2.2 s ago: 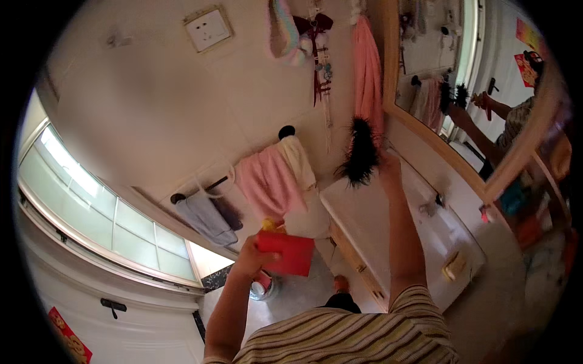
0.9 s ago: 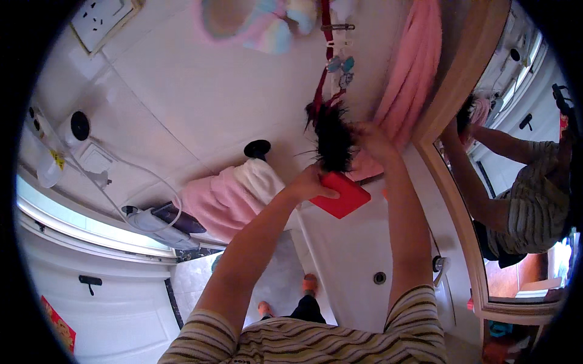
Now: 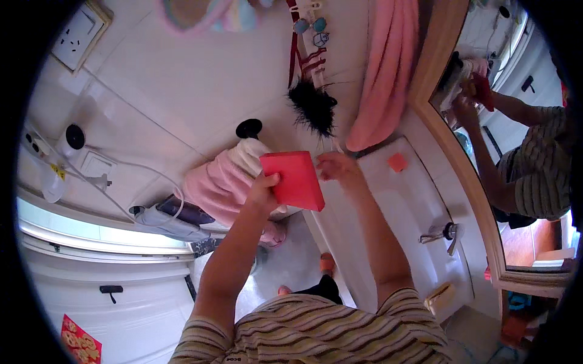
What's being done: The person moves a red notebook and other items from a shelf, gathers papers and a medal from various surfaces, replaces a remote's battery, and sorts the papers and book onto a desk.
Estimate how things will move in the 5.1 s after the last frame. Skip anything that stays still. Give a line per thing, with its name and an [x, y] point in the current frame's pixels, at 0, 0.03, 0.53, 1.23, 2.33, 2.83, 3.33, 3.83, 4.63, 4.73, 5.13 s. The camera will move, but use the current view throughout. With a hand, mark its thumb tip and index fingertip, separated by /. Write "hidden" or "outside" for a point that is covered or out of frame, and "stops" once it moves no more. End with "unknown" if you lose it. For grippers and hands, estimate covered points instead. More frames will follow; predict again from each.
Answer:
flat red square box: [293, 180] [288, 182] [311, 201] [295, 204] [342, 122] [313, 125] [272, 194] [211, 330] outside outside outside
yellow claw hair clip: hidden hidden [308, 166] [321, 155] [323, 63] [326, 62] [326, 62] [326, 62] hidden hidden hidden
left hand: [278, 177]/[289, 159] [276, 179]/[289, 161] [291, 198]/[308, 172] [269, 193]/[299, 162] [338, 125]/[336, 103] [304, 122]/[300, 105] [250, 203]/[257, 189] [188, 346]/[212, 320] outside outside outside
right hand: [327, 164]/[324, 157] [318, 170]/[315, 163] [314, 178]/[319, 163] [332, 166]/[327, 141] [338, 68]/[334, 60] [350, 74]/[349, 60] [292, 189]/[289, 172] [216, 318]/[206, 306] outside outside outside

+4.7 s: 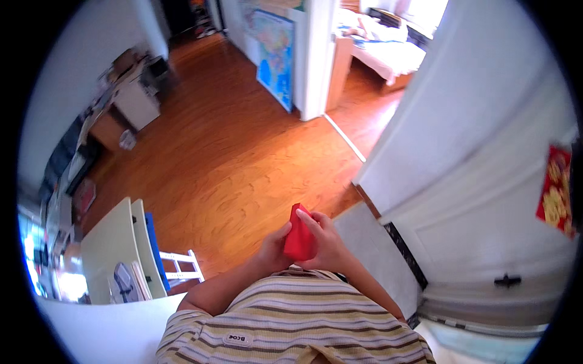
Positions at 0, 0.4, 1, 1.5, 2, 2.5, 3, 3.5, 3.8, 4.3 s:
flat red square box: [300, 234] [235, 190] [154, 145] [130, 112] [115, 110] [128, 89] [121, 92] [128, 86] [128, 90] [132, 86]
left hand: [287, 221]/[308, 221] [221, 186]/[240, 182] [145, 148]/[154, 143] [124, 114]/[129, 114] [110, 115]/[116, 111] [125, 90]/[128, 91] [118, 92]/[119, 94] [125, 87]/[126, 89] [125, 90]/[126, 92] [129, 87]/[130, 89]
right hand: [298, 262]/[301, 212] [251, 209]/[225, 170] [165, 154]/[146, 136] [136, 117]/[125, 107] [119, 111]/[113, 106] [129, 92]/[125, 86] [137, 77]/[137, 78] [148, 77]/[149, 78] [149, 86]/[149, 87] [144, 74]/[146, 73]

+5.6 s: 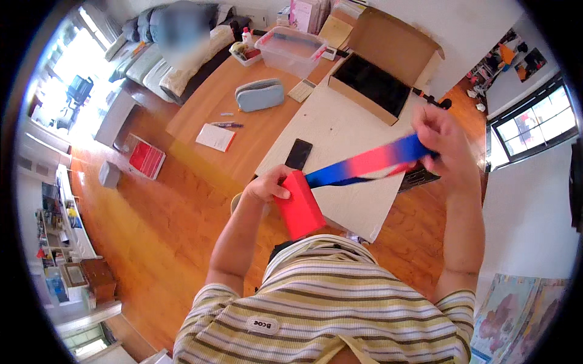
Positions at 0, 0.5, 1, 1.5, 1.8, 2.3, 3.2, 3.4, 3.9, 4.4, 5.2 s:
flat red square box: [299, 206] [293, 134] [303, 116] [282, 106] [335, 79] [304, 58] [322, 52] [328, 53] [331, 66] [289, 91] [148, 146]
medal with rainbow ribbon: [360, 166] [366, 136] [457, 103] [412, 120] [294, 84] [213, 31] [233, 26] [241, 23] [262, 30] [255, 82] [134, 168]
purple and white pens: [228, 125] [228, 125] [228, 125] [228, 125] [228, 125] [228, 125] [249, 83] hidden hidden hidden hidden
left hand: [291, 197]/[303, 186] [268, 132]/[283, 122] [278, 114]/[288, 108] [261, 101]/[271, 95] [296, 67]/[305, 61] [227, 131]/[230, 113] [241, 92]/[242, 92] [255, 93]/[255, 95] [259, 101]/[263, 97] [210, 148]/[214, 143] [129, 179]/[132, 170]
right hand: [424, 139]/[423, 137] [431, 85]/[372, 32] [478, 54]/[492, 49] [393, 24]/outside [325, 63]/[334, 35] [290, 50]/[320, 38] [315, 44]/[343, 34] [322, 50]/[349, 36] [327, 65]/[355, 54] [277, 83]/[293, 61] [138, 147]/[145, 128]

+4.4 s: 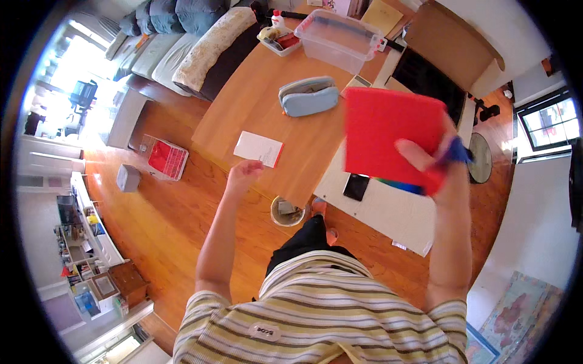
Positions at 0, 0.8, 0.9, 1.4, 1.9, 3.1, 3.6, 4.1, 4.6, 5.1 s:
flat red square box: [394, 138] [203, 173] [194, 181] [214, 192] [186, 209] [178, 221] [176, 227] [239, 224] [296, 210] [296, 210]
medal with rainbow ribbon: [412, 187] [184, 229] [170, 221] [113, 220] [140, 226] hidden [141, 247] [175, 243] [166, 235] [129, 185]
left hand: [258, 171]/[260, 163] [172, 244]/[172, 231] [161, 243]/[163, 232] [107, 221]/[118, 189] [137, 230]/[148, 198] [122, 243]/[137, 213] [140, 256]/[155, 221] [169, 233]/[179, 227] [150, 228]/[154, 228] [126, 180]/[131, 179]
right hand: [397, 145]/[412, 106] [171, 197]/[173, 169] [162, 204]/[165, 178] [174, 204]/[176, 193] [150, 233]/[152, 195] [148, 249]/[156, 207] [153, 263]/[148, 222] [235, 237]/[242, 228] [282, 231]/[286, 236] [211, 190]/[211, 192]

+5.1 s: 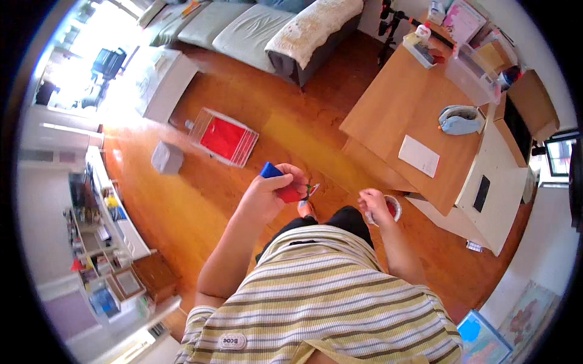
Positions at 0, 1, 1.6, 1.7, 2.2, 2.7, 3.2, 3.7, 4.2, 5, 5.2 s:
medal with rainbow ribbon: [288, 187] outside outside outside outside outside outside outside outside outside outside
light blue pencil case: [460, 120] [460, 120] [460, 120] [460, 120] [460, 120] [460, 120] [460, 120] [460, 120] [458, 119] [436, 85] [471, 68]
white tray with glue and supplies: [423, 49] [423, 49] [423, 49] [423, 49] [415, 57] [426, 25] [442, 38] stops
left hand: [282, 178]/[291, 176] outside outside/[382, 2] [363, 4]/[364, 6] [355, 4]/[357, 10] [360, 3]/[363, 10] outside/[365, 7] [358, 0]/[366, 8] [374, 8]/[379, 16] [394, 17]/[400, 23] [389, 16]/[396, 22]
right hand: [358, 193]/[356, 195] [384, 89]/[380, 92] [406, 81]/[402, 83] [399, 68]/[398, 72] [406, 78]/[414, 85] [424, 44]/[429, 48] [441, 51]/[441, 53] [441, 45]/[442, 48] [434, 116]/[441, 126] [426, 96]/[423, 102] [460, 77]/[459, 84]

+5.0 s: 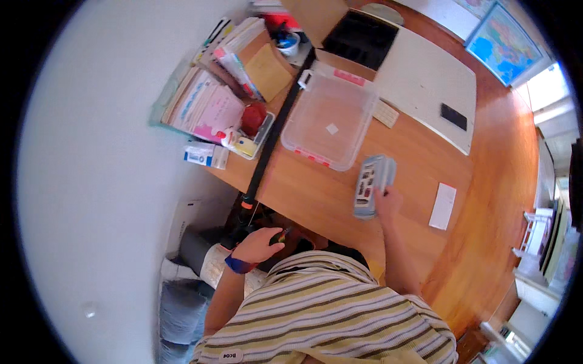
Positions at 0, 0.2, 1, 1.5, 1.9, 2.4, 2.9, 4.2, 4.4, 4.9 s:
medal with rainbow ribbon: [241, 263] [238, 269] [233, 286] [233, 289] [235, 283] [237, 282] [230, 281] [253, 295] [255, 293] [238, 272]
light blue pencil case: [373, 186] [382, 153] [258, 90] [278, 82] [276, 81] [283, 80] [277, 77] stops
clear plastic bin with red latches: [330, 118] [330, 118] [330, 118] [330, 118] [330, 118] [330, 118] [330, 122] [317, 100] stops
left hand: [281, 245]/[279, 229] [277, 248]/[275, 233] [264, 262]/[261, 249] [262, 261]/[260, 251] [266, 258]/[264, 249] [267, 255]/[264, 247] [262, 252]/[260, 240] [281, 256]/[280, 248] [283, 251]/[283, 245] [268, 226]/[272, 223]
right hand: [374, 189]/[380, 191] [375, 160]/[384, 162] [259, 93]/[268, 95] [271, 75]/[291, 74] [271, 71]/[281, 70] [274, 75]/[288, 70] [332, 94]/[340, 83] [377, 122]/[386, 105] [375, 123]/[382, 104] [333, 60]/[336, 45]

